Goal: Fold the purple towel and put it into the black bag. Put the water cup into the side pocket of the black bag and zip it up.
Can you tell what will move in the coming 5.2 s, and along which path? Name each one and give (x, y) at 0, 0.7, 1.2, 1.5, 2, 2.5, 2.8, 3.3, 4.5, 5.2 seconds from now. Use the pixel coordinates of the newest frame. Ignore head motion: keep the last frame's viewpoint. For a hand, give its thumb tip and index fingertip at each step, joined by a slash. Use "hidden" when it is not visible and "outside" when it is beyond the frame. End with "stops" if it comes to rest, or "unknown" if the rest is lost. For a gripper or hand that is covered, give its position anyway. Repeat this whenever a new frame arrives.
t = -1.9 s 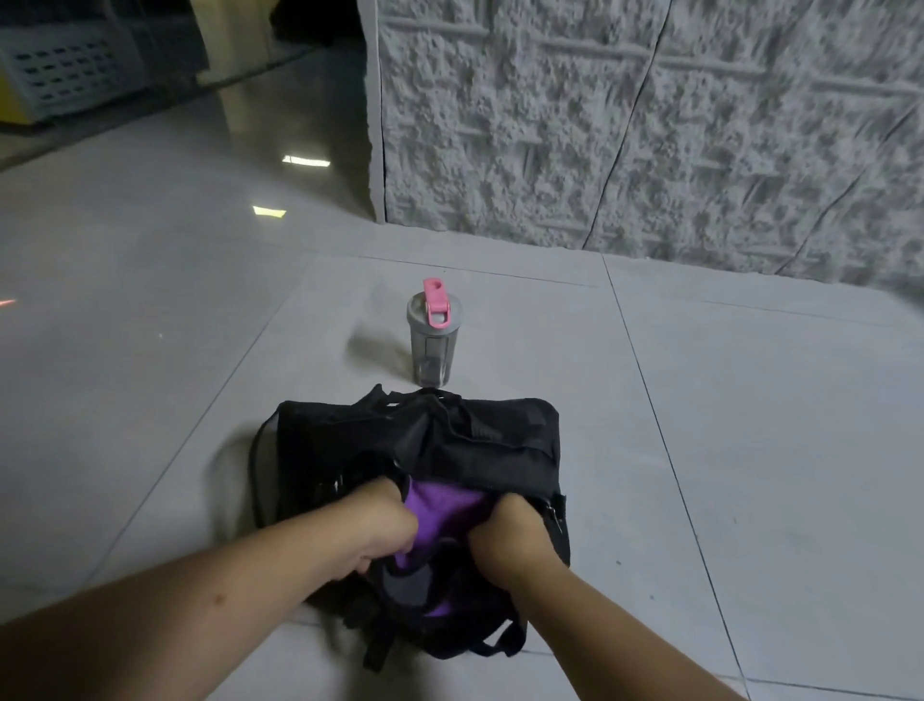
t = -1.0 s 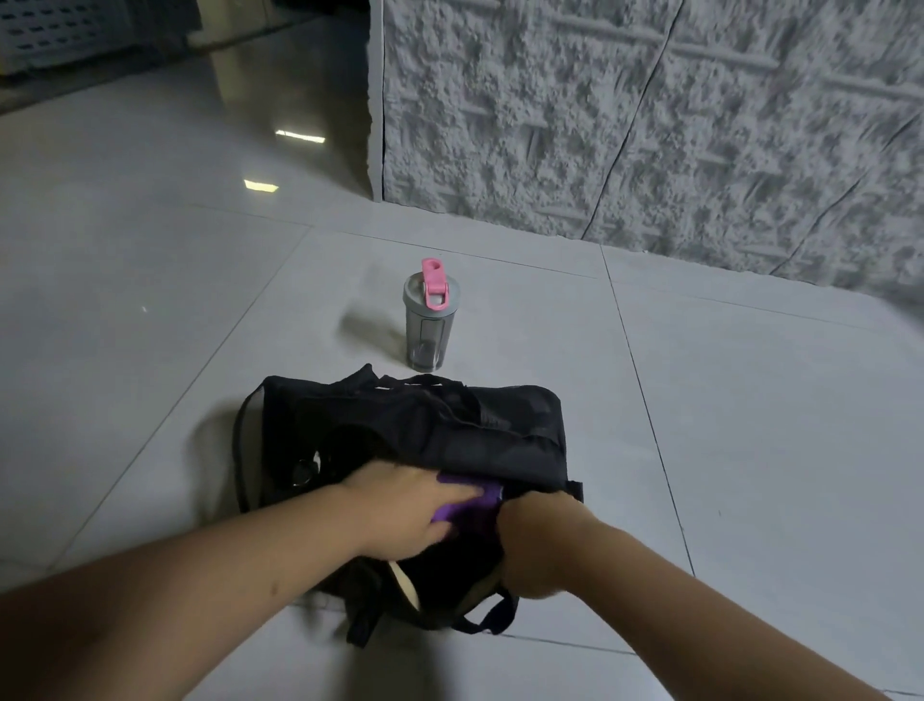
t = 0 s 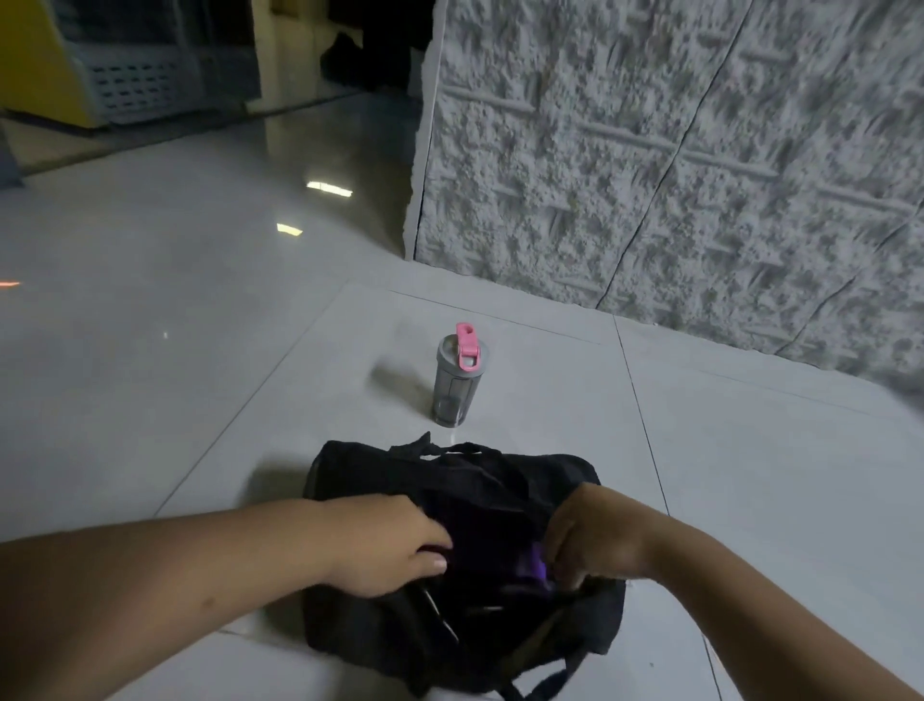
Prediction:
black duffel bag: (465, 564) (454, 543) (454, 543) (454, 543) (460, 578) (470, 562) (467, 554) (459, 555) (451, 553) (457, 549)
gray water cup with pink cap: (458, 377) (448, 370) (424, 371) (375, 376) (297, 474) (267, 508) (273, 499) (267, 494) (360, 518) (360, 518)
left hand: (447, 561)/(452, 548) (363, 416)/(358, 430) (349, 421)/(349, 430) (331, 485)/(305, 485) (278, 522)/(283, 530) (286, 516)/(270, 527) (274, 511)/(271, 520) (275, 517)/(287, 469) (554, 569)/(570, 554) (631, 579)/(601, 554)
right hand: (573, 574)/(552, 573) (436, 339)/(470, 326) (416, 364)/(444, 332) (377, 365)/(417, 315) (316, 459)/(367, 392) (264, 543)/(295, 460) (264, 506)/(308, 451) (277, 501)/(346, 426) (617, 576)/(599, 578) (627, 571)/(635, 596)

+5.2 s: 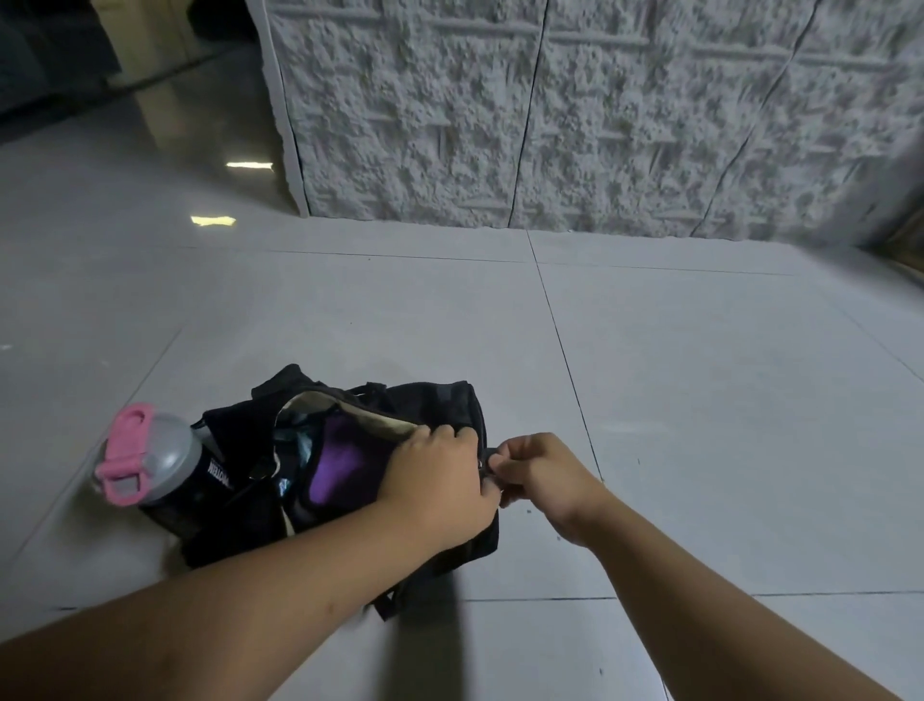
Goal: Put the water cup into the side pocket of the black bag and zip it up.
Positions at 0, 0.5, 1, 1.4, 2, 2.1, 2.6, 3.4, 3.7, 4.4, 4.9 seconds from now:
black duffel bag: (354, 484) (357, 486) (355, 486) (355, 488) (364, 480) (368, 478) (396, 468) (413, 463) (415, 463) (408, 461) (406, 464)
left hand: (490, 469)/(464, 453) (504, 481)/(494, 453) (478, 462)/(480, 467) (485, 460)/(485, 463) (455, 426)/(446, 439) (445, 427)/(438, 434) (380, 430)/(379, 435) (244, 419)/(263, 424) (238, 428)/(245, 430) (227, 420)/(220, 426) (233, 425)/(231, 427)
right hand: (493, 463)/(496, 483) (499, 465)/(497, 486) (503, 466)/(497, 486) (501, 467)/(496, 487) (510, 445)/(498, 461) (512, 440)/(500, 456) (544, 437)/(536, 450) (579, 439)/(566, 447) (579, 438)/(574, 450) (577, 440)/(573, 456) (584, 441)/(579, 459)

